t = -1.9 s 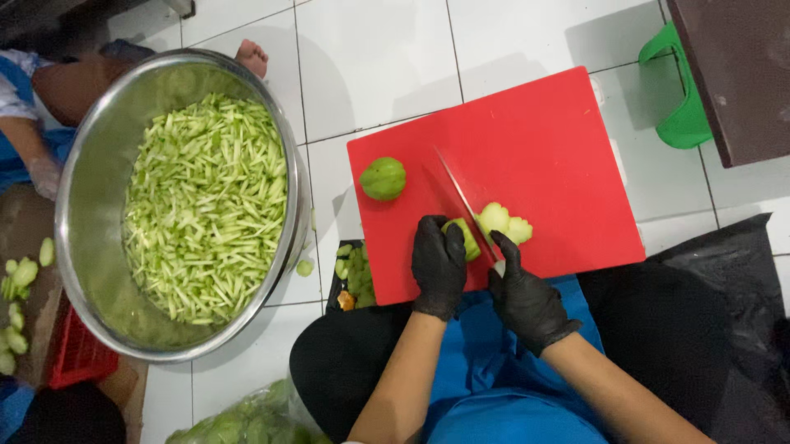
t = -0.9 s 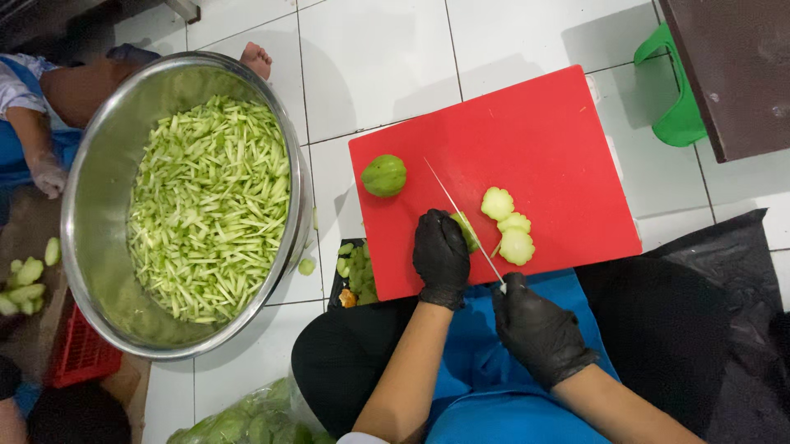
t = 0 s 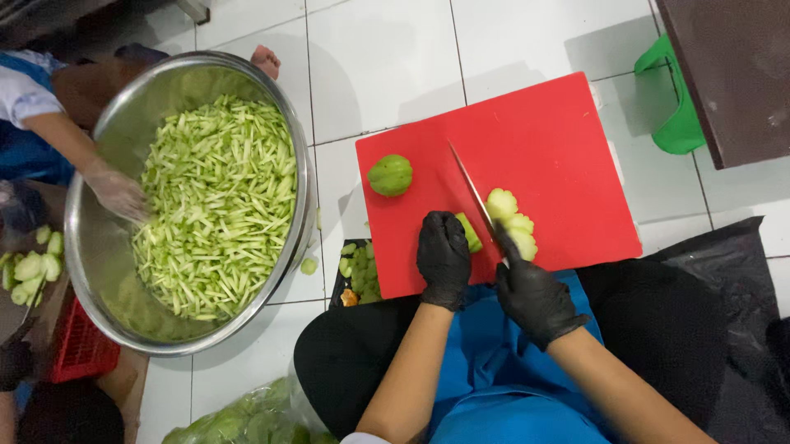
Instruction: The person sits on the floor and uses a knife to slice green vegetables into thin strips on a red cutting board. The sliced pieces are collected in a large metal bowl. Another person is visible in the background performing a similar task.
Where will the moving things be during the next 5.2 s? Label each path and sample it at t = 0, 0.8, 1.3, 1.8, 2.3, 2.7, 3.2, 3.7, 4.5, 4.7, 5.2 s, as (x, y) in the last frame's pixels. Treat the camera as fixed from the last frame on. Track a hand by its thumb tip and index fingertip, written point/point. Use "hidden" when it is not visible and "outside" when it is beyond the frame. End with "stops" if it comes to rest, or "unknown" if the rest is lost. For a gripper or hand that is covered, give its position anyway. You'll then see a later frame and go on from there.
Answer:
white-handled kitchen knife: (481, 207) (463, 222) (476, 219) (478, 218) (470, 226) (462, 216) (474, 206) (465, 221) (459, 218) (461, 218) (469, 220)
left hand: (454, 221)/(450, 221) (452, 220)/(451, 219) (454, 231)/(445, 211) (461, 238)/(447, 220) (461, 237)/(448, 220) (464, 239)/(449, 221) (464, 236)/(449, 220) (461, 236)/(448, 218) (461, 235)/(450, 224) (464, 237)/(451, 226) (467, 246)/(452, 225)
right hand: (498, 271)/(503, 228) (493, 288)/(506, 283) (492, 267)/(504, 233) (501, 272)/(512, 259) (501, 290)/(516, 292) (489, 269)/(505, 264) (497, 274)/(495, 231) (496, 284)/(507, 283) (486, 271)/(497, 264) (486, 268)/(496, 263) (492, 268)/(501, 259)

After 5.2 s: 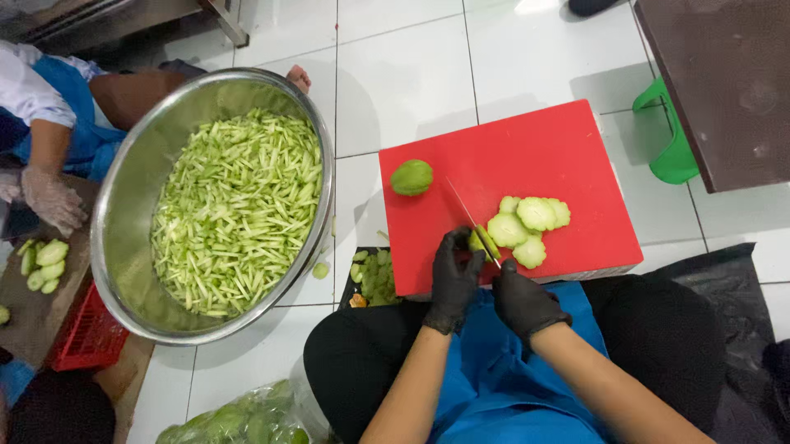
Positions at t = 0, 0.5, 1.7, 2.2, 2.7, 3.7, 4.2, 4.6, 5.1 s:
white-handled kitchen knife: (479, 234) (498, 220) (470, 225) (494, 218) (490, 217) (473, 215) (462, 218) (492, 221) (605, 213)
cut green chayote: (479, 242) (468, 234) (470, 230) (471, 225) (470, 225) (468, 220) (470, 225) (461, 237) (461, 237)
small chayote end piece: hidden hidden hidden (507, 221) (507, 221) (507, 221) (507, 221) (477, 232) (443, 244)
left hand: (479, 253)/(466, 233) (477, 239)/(465, 217) (470, 228)/(461, 213) (472, 225)/(462, 209) (469, 224)/(463, 206) (466, 224)/(459, 214) (466, 227)/(453, 212) (459, 236)/(450, 221) (504, 239)/(506, 227)
right hand: (499, 279)/(507, 273) (514, 267)/(522, 244) (492, 274)/(500, 260) (512, 273)/(513, 223) (507, 265)/(518, 261) (492, 266)/(503, 264) (484, 259)/(490, 255) (511, 260)/(513, 239) (603, 242)/(595, 225)

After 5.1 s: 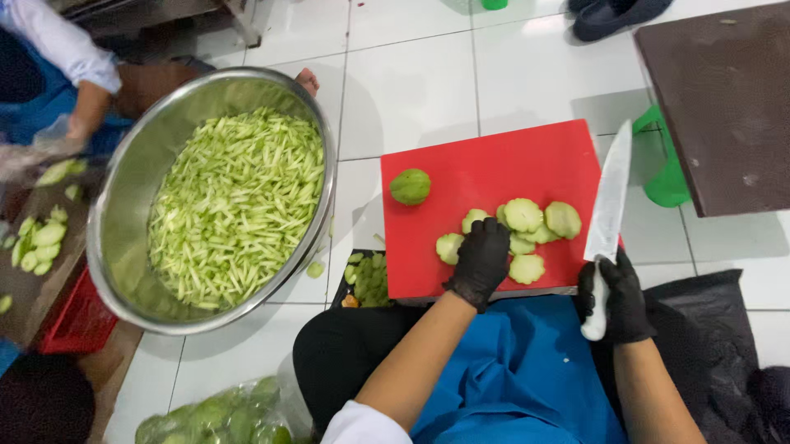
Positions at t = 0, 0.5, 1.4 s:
small chayote end piece: (438, 246) (407, 254) hidden
left hand: (501, 247)/(504, 236) (423, 258)/(427, 247) (500, 304)/(495, 307)
right hand: (601, 260)/(595, 242) (618, 259)/(610, 255) (610, 259)/(602, 251)

